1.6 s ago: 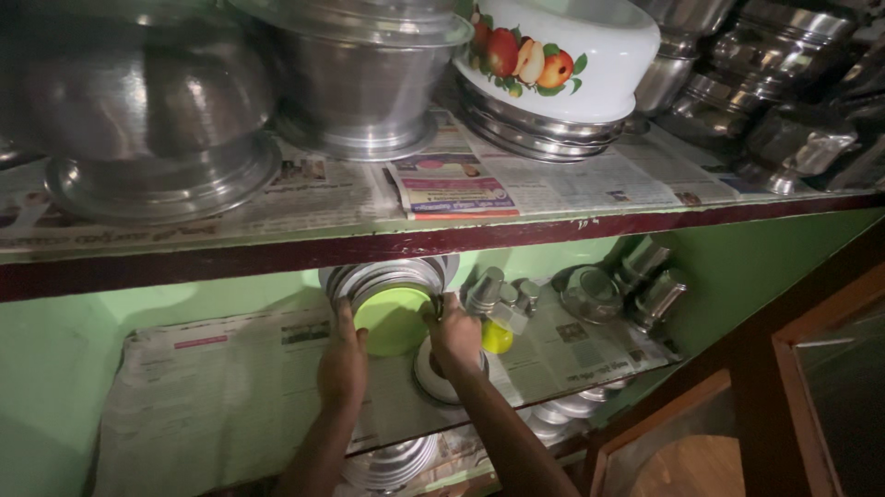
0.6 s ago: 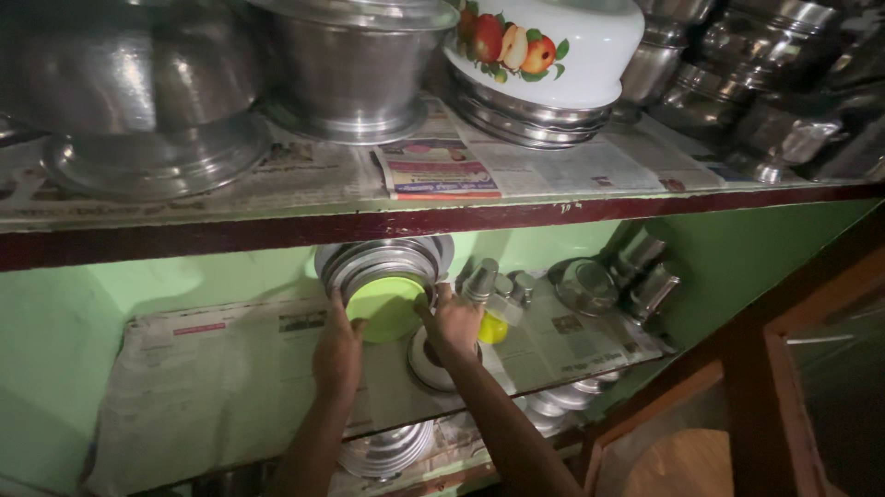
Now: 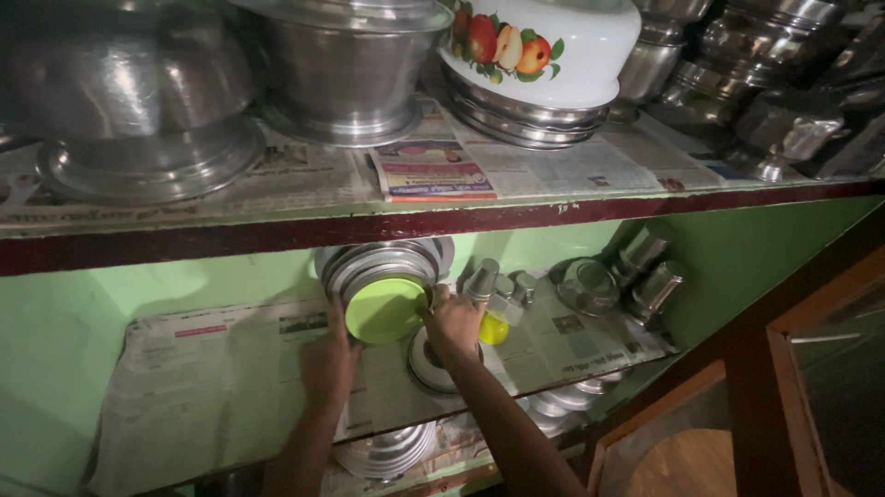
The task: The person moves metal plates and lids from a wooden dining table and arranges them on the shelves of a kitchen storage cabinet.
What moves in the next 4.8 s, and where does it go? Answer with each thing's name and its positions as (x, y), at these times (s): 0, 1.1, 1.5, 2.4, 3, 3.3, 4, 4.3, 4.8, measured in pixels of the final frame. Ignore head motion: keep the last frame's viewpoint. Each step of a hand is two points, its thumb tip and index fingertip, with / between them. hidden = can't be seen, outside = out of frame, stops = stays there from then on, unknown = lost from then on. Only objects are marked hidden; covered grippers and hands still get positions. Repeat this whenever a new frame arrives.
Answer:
left hand: (364, 345)/(331, 295) (365, 336)/(329, 295) (370, 336)/(325, 296) (379, 335)/(329, 285) (381, 335)/(324, 285) (355, 338)/(310, 293) (426, 434)/(404, 361) (470, 473)/(456, 391) outside
right hand: (416, 309)/(441, 295) (415, 304)/(447, 295) (420, 305)/(451, 294) (415, 306)/(453, 266) (416, 303)/(451, 260) (417, 307)/(459, 267) (432, 404)/(451, 350) (470, 449)/(497, 392) outside

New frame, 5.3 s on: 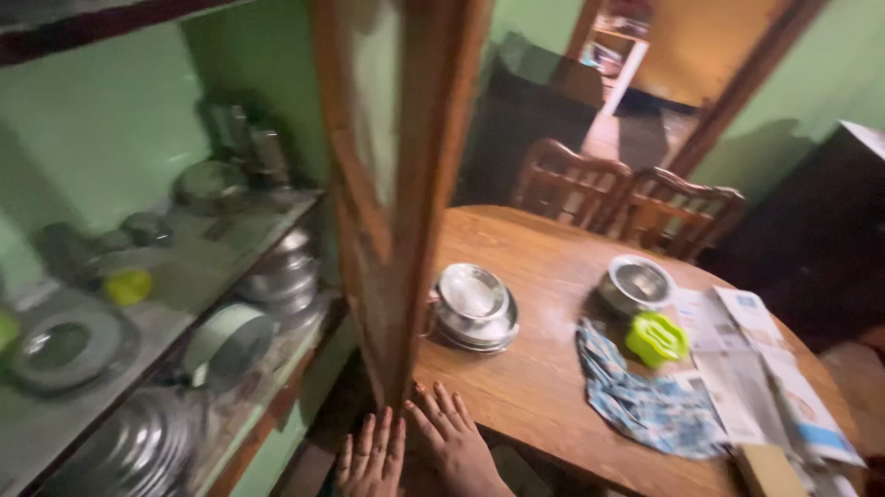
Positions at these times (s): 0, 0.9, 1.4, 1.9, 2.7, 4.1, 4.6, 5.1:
small embossed steel plate: (472, 293) (472, 293) (472, 293) (472, 293) (469, 297) (568, 340) (569, 342) (561, 331)
left hand: (397, 455)/(396, 419) (490, 433)/(485, 363) (508, 379)/(489, 335) (469, 330)/(454, 322) (454, 324)/(430, 321) (435, 335)/(417, 337) (433, 337)/(415, 340) (431, 340)/(412, 345)
right hand: (427, 440)/(411, 399) (513, 398)/(521, 383) (518, 357)/(520, 351) (487, 323)/(488, 330) (480, 326)/(479, 331) (578, 372)/(576, 374) (585, 369)/(583, 375) (574, 358)/(571, 363)

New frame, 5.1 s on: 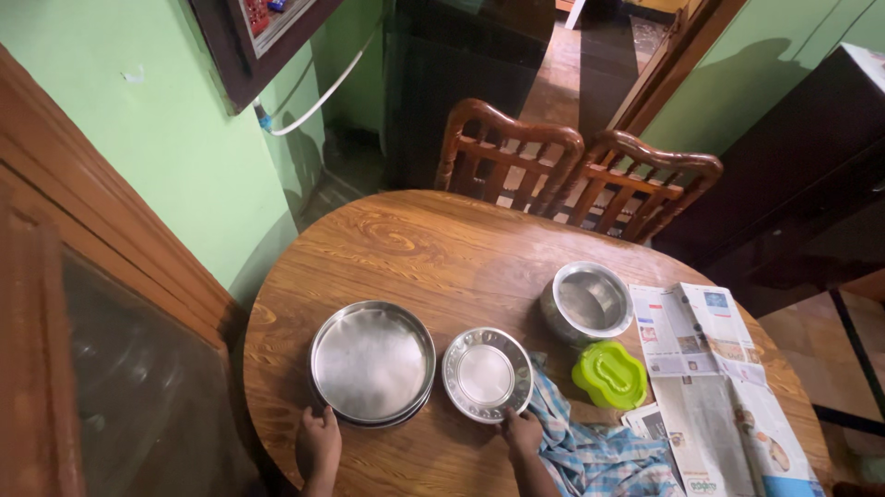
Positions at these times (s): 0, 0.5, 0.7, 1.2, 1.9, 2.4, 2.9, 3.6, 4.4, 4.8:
large deep-rimmed steel plate: (372, 362) (372, 362) (372, 362) (371, 368) (371, 376) (366, 379) (341, 392) (335, 401) (367, 421) (373, 420)
perforated steel lid: hidden hidden hidden hidden hidden (402, 325) (405, 355) (403, 333) (437, 318) (412, 340)
left hand: (328, 406)/(308, 410) (324, 401)/(305, 407) (325, 393)/(308, 402) (330, 393)/(319, 409) (332, 408)/(321, 412) (335, 418)/(331, 415) (306, 439)/(307, 438) (297, 453)/(303, 441) (320, 452)/(323, 447) (332, 439)/(326, 443)
right hand: (506, 398)/(503, 400) (519, 410)/(498, 419) (449, 408)/(441, 424) (423, 407)/(425, 404) (422, 411)/(431, 406) (422, 410)/(428, 406) (420, 404)/(422, 407) (430, 369)/(432, 375) (465, 356)/(467, 366) (452, 375)/(450, 384)

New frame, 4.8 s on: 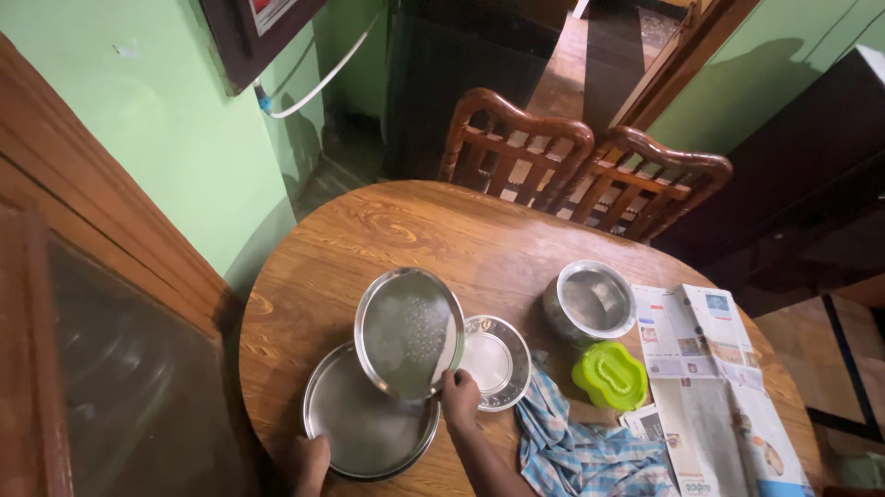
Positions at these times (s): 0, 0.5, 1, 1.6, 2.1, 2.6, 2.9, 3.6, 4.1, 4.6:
perforated steel lid: (409, 334) (407, 375) (393, 423) (413, 488) outside outside outside outside hidden hidden
left hand: (323, 430)/(316, 433) (314, 418)/(300, 423) (317, 399)/(324, 386) (345, 462)/(353, 463) outside outside outside outside unknown
right hand: (448, 370)/(445, 379) (456, 400)/(452, 404) (448, 433)/(446, 433) (470, 466)/(467, 474) outside outside outside outside unknown

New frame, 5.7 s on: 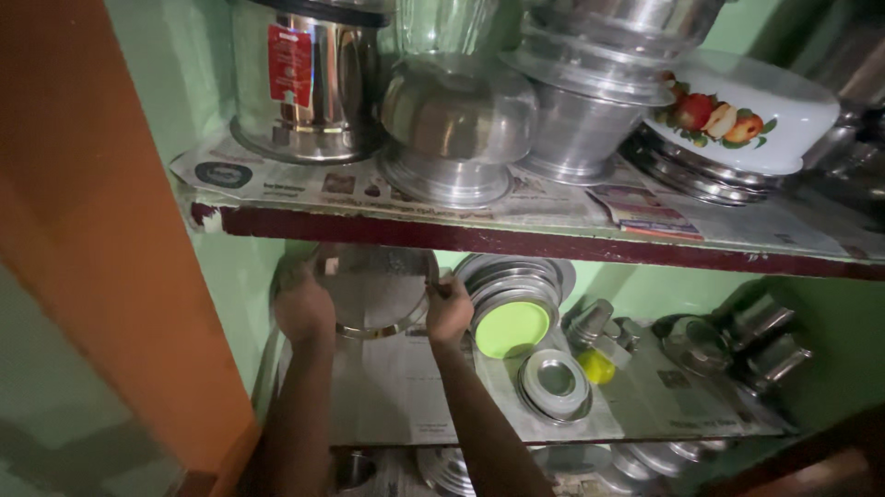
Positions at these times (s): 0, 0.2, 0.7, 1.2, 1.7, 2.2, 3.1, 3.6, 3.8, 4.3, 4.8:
left hand: (306, 279)/(300, 266) (306, 273)/(300, 259) (306, 277)/(294, 257) (331, 299)/(303, 271) (370, 308)/(337, 266) (358, 313)/(340, 266) (371, 314)/(339, 272) (394, 376)/(364, 320) (412, 410)/(386, 351) outside/(521, 432) outside
right hand: (429, 287)/(440, 282) (427, 282)/(438, 279) (423, 275)/(431, 272) (420, 276)/(429, 270) (420, 276)/(424, 268) (416, 275)/(420, 268) (413, 278)/(429, 265) (422, 351)/(433, 325) (439, 385)/(451, 355) (562, 480)/(581, 448) outside

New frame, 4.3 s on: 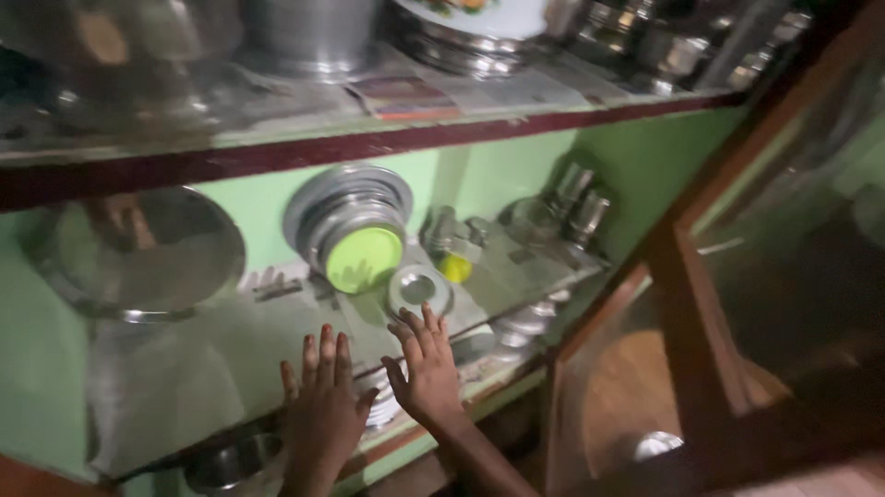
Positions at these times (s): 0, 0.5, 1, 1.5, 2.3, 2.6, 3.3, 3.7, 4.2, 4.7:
left hand: (374, 396)/(343, 333) outside/(527, 445) outside outside outside (631, 488)/(612, 470) outside/(600, 496) (619, 494)/(600, 485) (626, 487)/(604, 479) outside
right hand: (389, 357)/(395, 324) outside/(560, 461) outside outside outside outside outside outside stops

